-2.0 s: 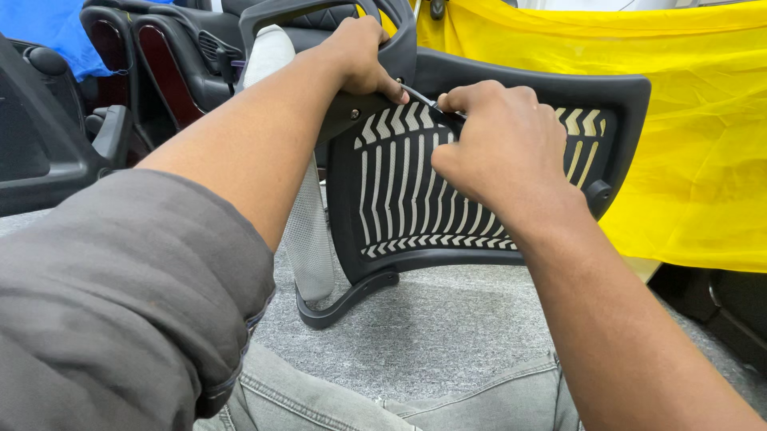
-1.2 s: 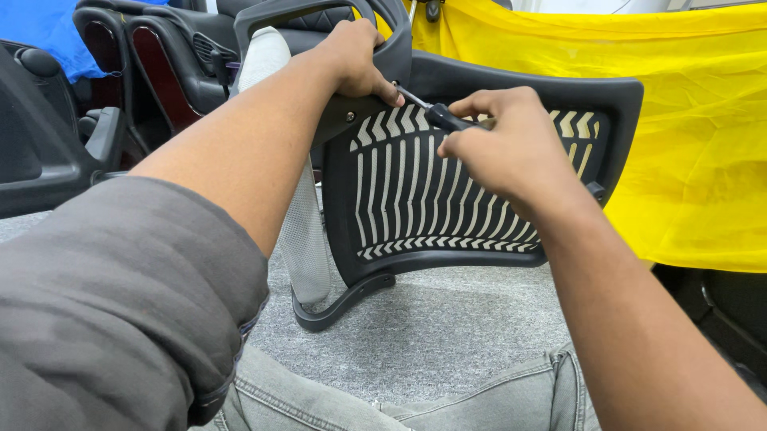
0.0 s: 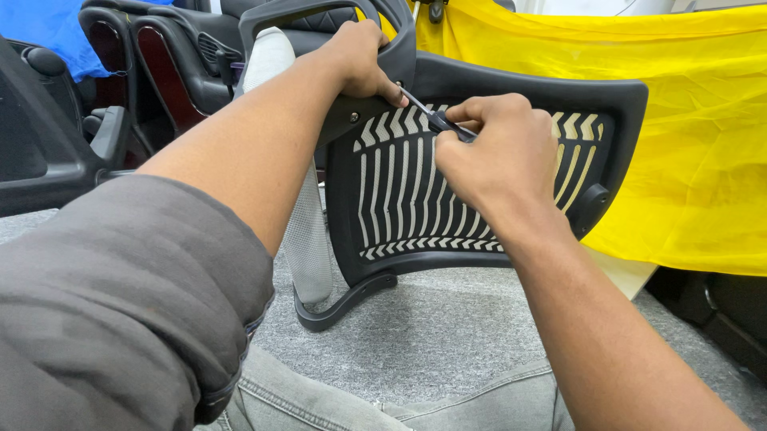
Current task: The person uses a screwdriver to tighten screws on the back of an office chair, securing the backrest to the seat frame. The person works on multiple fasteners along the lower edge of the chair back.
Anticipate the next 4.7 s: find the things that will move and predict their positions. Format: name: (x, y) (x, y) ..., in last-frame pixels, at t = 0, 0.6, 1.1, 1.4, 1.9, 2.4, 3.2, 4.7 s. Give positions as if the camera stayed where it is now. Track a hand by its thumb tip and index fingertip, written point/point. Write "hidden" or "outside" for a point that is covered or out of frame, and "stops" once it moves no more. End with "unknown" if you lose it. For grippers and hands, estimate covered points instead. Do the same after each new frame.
black-handled screwdriver: (447, 125) (456, 115) (456, 108) (462, 120) (445, 114) (446, 118) (457, 117) (464, 116)
right hand: (455, 137)/(454, 113) (476, 141)/(468, 106) (466, 116)/(459, 100) (473, 107)/(459, 118) (468, 117)/(471, 116) (468, 154)/(452, 127) (458, 132)/(468, 102) (461, 126)/(472, 106)

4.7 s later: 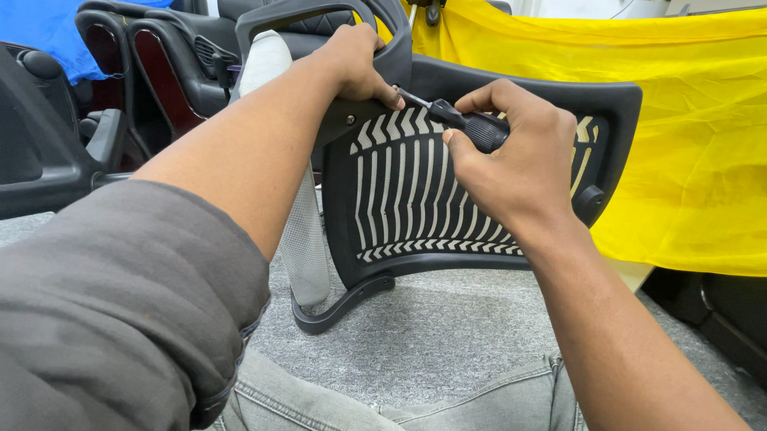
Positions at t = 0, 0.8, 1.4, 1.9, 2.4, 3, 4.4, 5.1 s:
right hand: (454, 129)/(465, 109) (454, 136)/(451, 85) (449, 132)/(443, 106) (459, 105)/(480, 88) (453, 124)/(473, 95) (440, 135)/(443, 111) (431, 124)/(474, 108) (457, 121)/(489, 89)

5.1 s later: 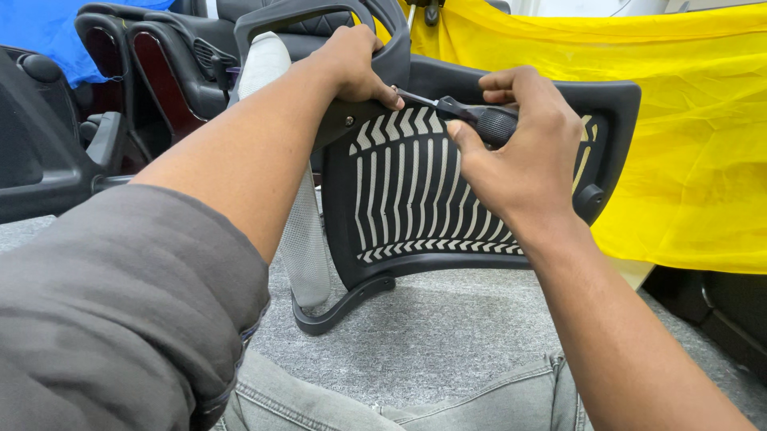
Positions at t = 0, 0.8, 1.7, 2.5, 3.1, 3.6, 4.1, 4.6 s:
black-handled screwdriver: (463, 113) (453, 110) (454, 130) (445, 126) (448, 128) stops
left hand: (397, 108)/(372, 52) (398, 108)/(373, 48) (393, 116)/(372, 60) stops
right hand: (456, 120)/(488, 87) (468, 110)/(494, 88) (449, 158)/(473, 126) (442, 153)/(448, 118) (440, 149)/(459, 121) (440, 131)/(471, 115) (456, 141)/(487, 110) (464, 153)/(467, 123)

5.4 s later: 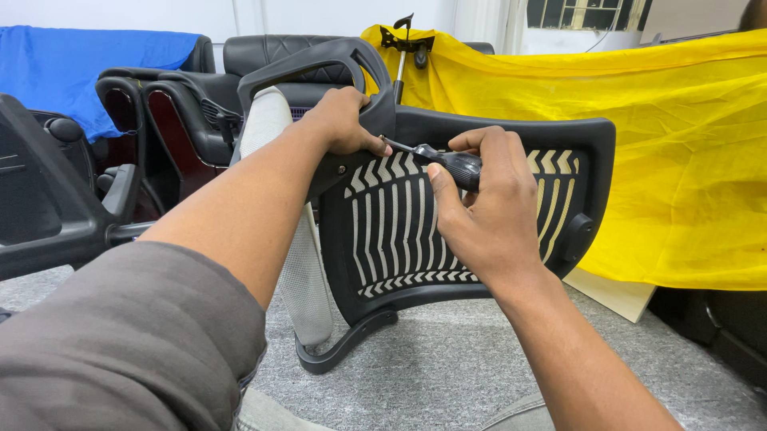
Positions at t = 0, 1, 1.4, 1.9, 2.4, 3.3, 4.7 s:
right hand: (440, 170)/(458, 151) (457, 180)/(437, 156) (448, 162)/(475, 138) (453, 170)/(476, 150) (467, 189)/(454, 166) (452, 184)/(469, 164) (437, 157)/(472, 136)

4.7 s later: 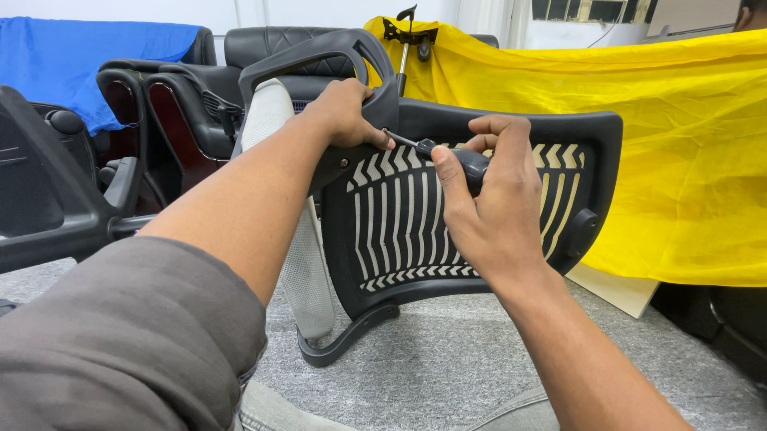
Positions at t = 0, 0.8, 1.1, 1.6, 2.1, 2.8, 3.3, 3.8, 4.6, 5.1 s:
right hand: (440, 151)/(476, 130) (448, 165)/(461, 138) (447, 172)/(460, 146) (465, 185)/(450, 160) (455, 175)/(455, 152) (444, 185)/(440, 159) (452, 188)/(448, 160) (456, 179)/(455, 153) (443, 178)/(447, 157) (440, 188)/(440, 157)

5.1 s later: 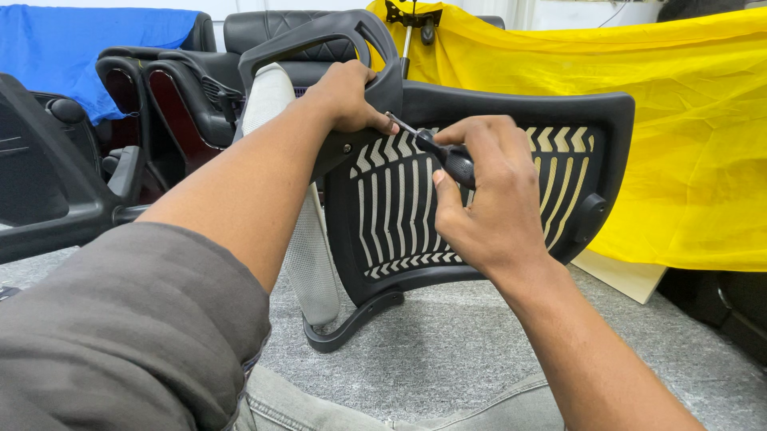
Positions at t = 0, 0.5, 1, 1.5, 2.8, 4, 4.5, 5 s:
black-handled screwdriver: (437, 150) (443, 146) (447, 138) (440, 148) (447, 141) (449, 136) (446, 137) (439, 144)
right hand: (444, 175)/(444, 142) (457, 173)/(451, 148) (445, 162)/(455, 136) (435, 167)/(451, 144) (459, 152)/(474, 125) (455, 144)/(473, 120) (453, 150)/(462, 123) (435, 162)/(445, 133)

